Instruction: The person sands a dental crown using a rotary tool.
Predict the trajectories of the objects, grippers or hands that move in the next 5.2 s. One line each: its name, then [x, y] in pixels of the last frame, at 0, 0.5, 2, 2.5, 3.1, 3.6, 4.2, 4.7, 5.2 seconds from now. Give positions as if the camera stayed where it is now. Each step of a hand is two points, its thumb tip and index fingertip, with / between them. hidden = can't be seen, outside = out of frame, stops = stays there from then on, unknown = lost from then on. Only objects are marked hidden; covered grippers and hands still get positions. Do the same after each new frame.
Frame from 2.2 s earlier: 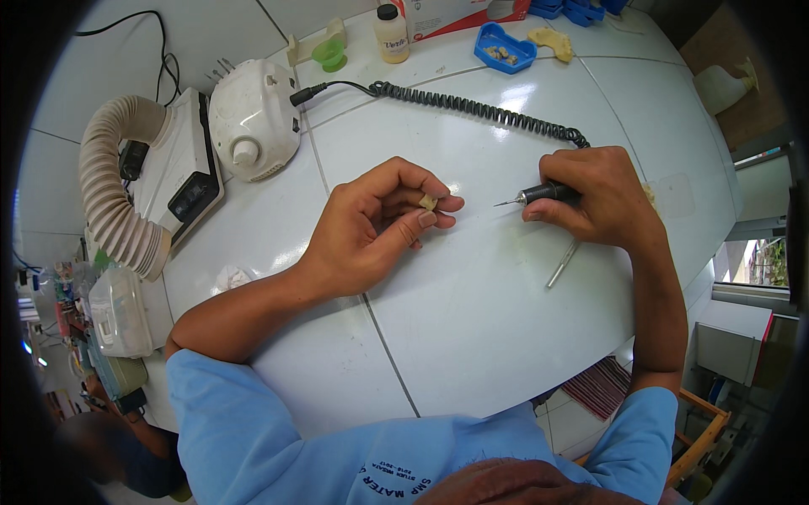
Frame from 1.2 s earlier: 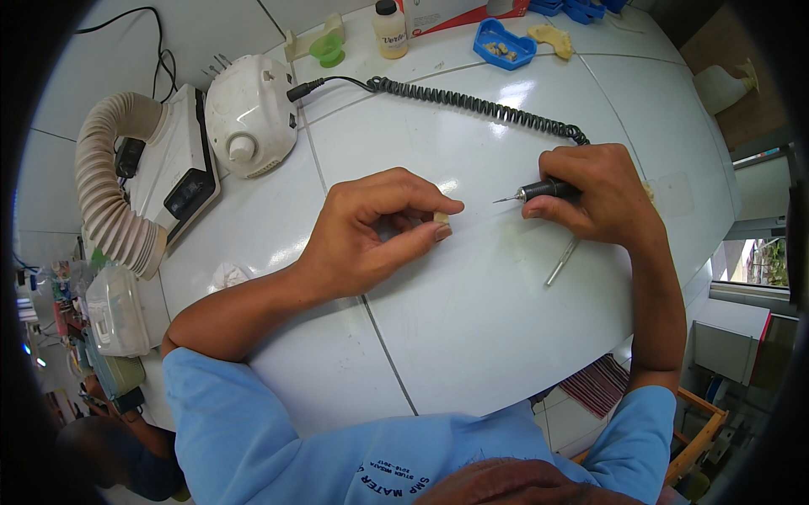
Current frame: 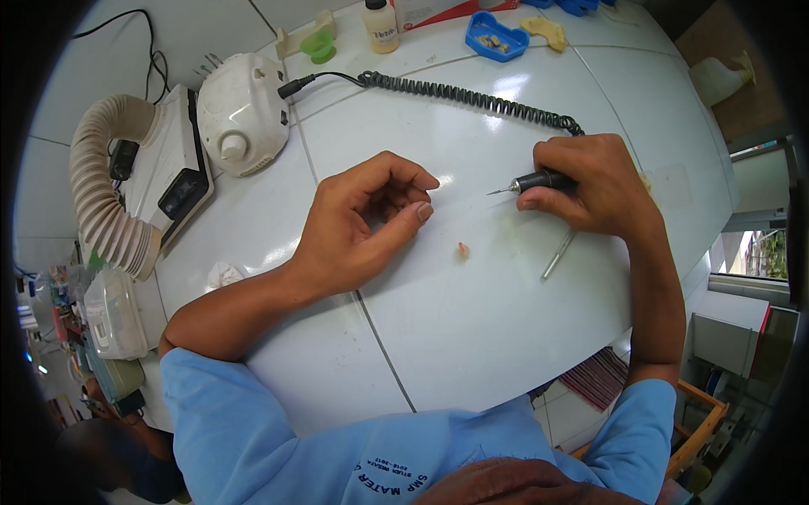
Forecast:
small dental crown: [463, 251] [463, 251] [463, 251] [463, 251] [463, 251] [451, 259] [444, 224] [443, 219] [447, 233]
black corded rotary handpiece: [541, 181] [543, 179] [532, 169] [531, 168] [530, 167] [535, 172] [535, 168] [528, 156] [528, 198]
left hand: [419, 211]/[426, 191] [436, 255]/[444, 241] unknown
right hand: [516, 207]/[556, 181] [517, 206]/[554, 177] [502, 194]/[546, 175] [501, 193]/[549, 173] [498, 192]/[544, 172] [502, 195]/[553, 176] [503, 191]/[553, 174] [490, 176]/[543, 169] [486, 234]/[540, 195]

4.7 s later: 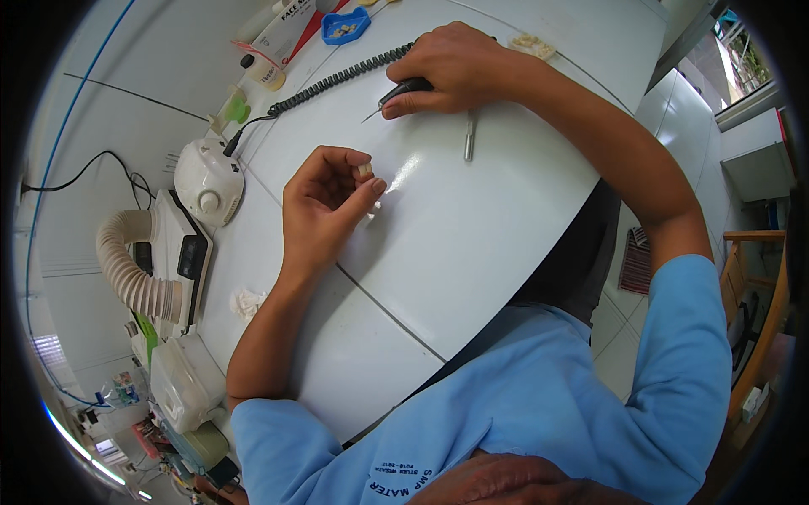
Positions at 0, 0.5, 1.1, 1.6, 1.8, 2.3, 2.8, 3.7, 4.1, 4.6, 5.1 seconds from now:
small dental crown: [364, 169] [373, 178] [382, 179] [382, 179] [382, 177] [384, 177] [387, 178] [402, 183] stops
black corded rotary handpiece: [408, 87] [418, 113] [422, 116] [421, 118] [421, 117] [420, 119] [424, 119] [439, 131] stops
left hand: [376, 179]/[365, 161] [377, 187]/[374, 171] [388, 192]/[381, 168] [388, 190]/[383, 167] [387, 189]/[384, 167] [388, 189]/[385, 166] [390, 188]/[380, 166] [399, 196]/[394, 181] stops
right hand: [386, 119]/[434, 89] [399, 159]/[434, 106] [404, 155]/[439, 107] [404, 159]/[435, 110] [404, 160]/[437, 110] [403, 161]/[435, 111] [406, 159]/[441, 110] [429, 174]/[446, 116] stops

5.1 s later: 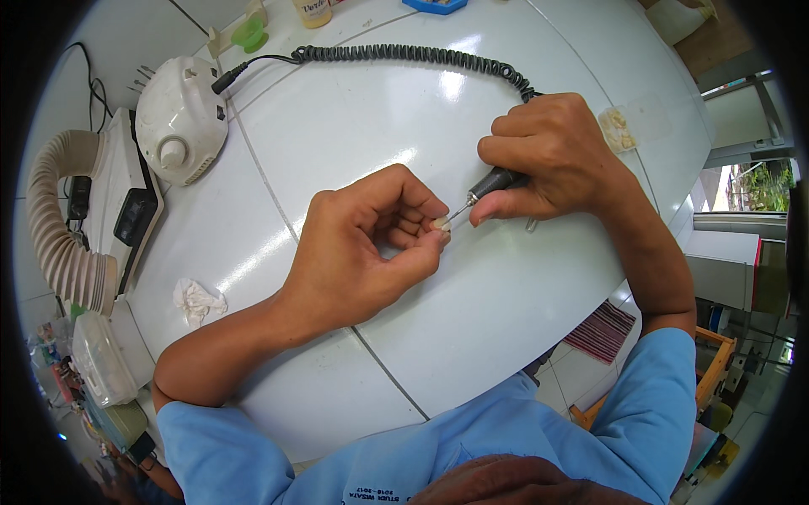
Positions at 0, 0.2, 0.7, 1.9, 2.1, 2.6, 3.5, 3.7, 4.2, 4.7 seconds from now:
left hand: [441, 240]/[434, 222] [440, 241]/[436, 221] [439, 239]/[429, 224] [437, 243]/[428, 230] [438, 243]/[427, 230] [437, 243]/[428, 231] [437, 246]/[430, 231] [436, 246]/[429, 231] [434, 245]/[428, 233] [435, 245]/[424, 235]

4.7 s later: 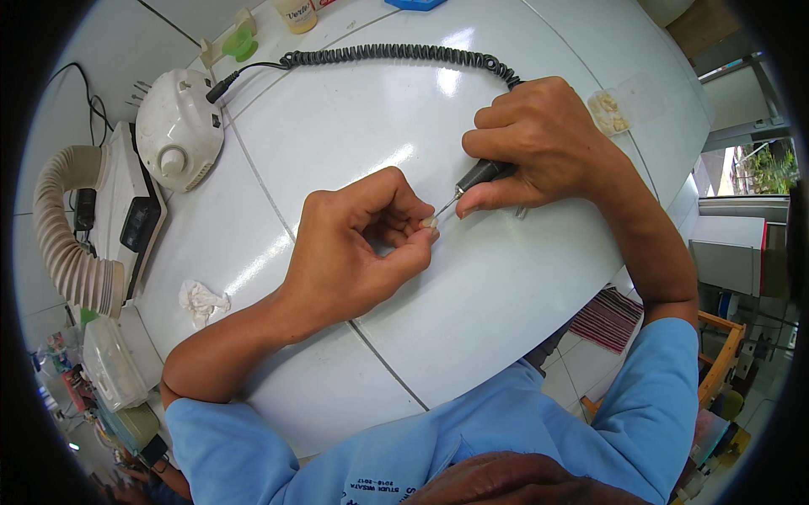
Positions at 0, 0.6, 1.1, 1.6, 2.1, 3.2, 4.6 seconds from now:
black corded rotary handpiece: [487, 170] [485, 174] [485, 174] [485, 174] [484, 174] [485, 167] [501, 147]
left hand: [427, 237]/[415, 227] [426, 236]/[417, 227] [426, 237]/[417, 225] [425, 235]/[419, 226] [425, 236]/[419, 226] [425, 234]/[413, 225] [416, 230]/[421, 211]
right hand: [461, 211]/[505, 155] [459, 214]/[503, 157] [459, 213]/[505, 159] [458, 213]/[505, 158] [459, 212]/[505, 158] [459, 209]/[507, 153] [470, 193]/[521, 144]

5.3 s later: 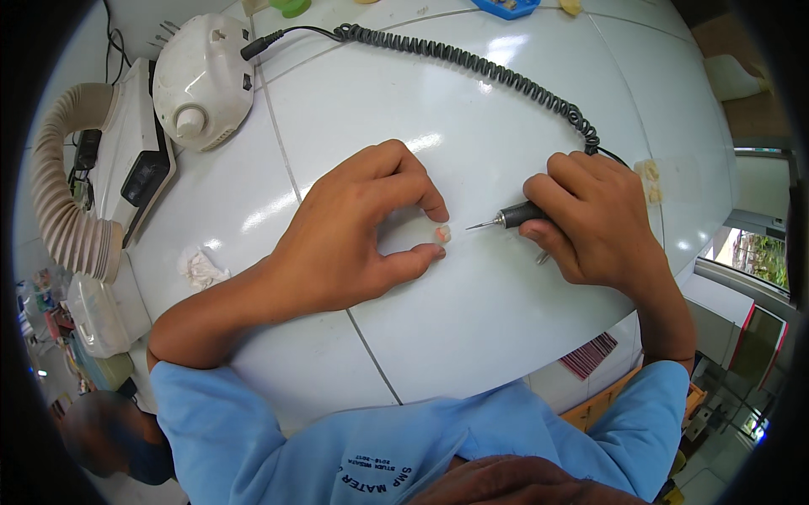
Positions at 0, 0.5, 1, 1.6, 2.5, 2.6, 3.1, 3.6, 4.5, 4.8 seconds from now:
left hand: [424, 254]/[431, 221] [419, 258]/[433, 230] [421, 257]/[431, 234] [419, 257]/[429, 236] [416, 256]/[427, 237] stops
right hand: [512, 242]/[539, 204] [529, 247]/[499, 216] [518, 247]/[493, 214] stops

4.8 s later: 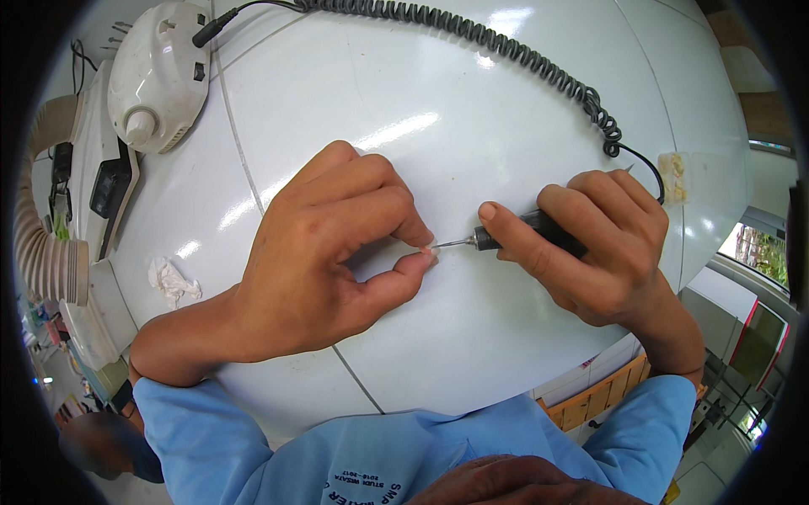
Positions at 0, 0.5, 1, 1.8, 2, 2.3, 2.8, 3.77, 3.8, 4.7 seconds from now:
small dental crown: [430, 250] [428, 248] [413, 210] [365, 147] [360, 123] [364, 119] [408, 169] [415, 210] stops
black corded rotary handpiece: [537, 226] [534, 223] [554, 170] [567, 156] [592, 209] [565, 220] [566, 115] [526, 179] stops
slim silver metal tool: hidden hidden [566, 271] [566, 271] [566, 271] [530, 227] [515, 88] [535, 85] stops
left hand: [400, 263]/[405, 245] [400, 260]/[407, 243] [384, 222]/[397, 201] [342, 152]/[369, 128] [349, 135]/[370, 106] [371, 142]/[379, 102] [398, 182]/[416, 153] [395, 233]/[402, 196] [394, 234]/[401, 199] [405, 228]/[409, 207]
right hand: [519, 253]/[496, 214] [517, 253]/[498, 211] [542, 189]/[559, 153] [546, 172]/[568, 146] [568, 215]/[578, 190] [568, 199]/[559, 200] [547, 111]/[553, 89] [499, 217]/[515, 170] [498, 219]/[512, 170] [499, 223]/[504, 174]

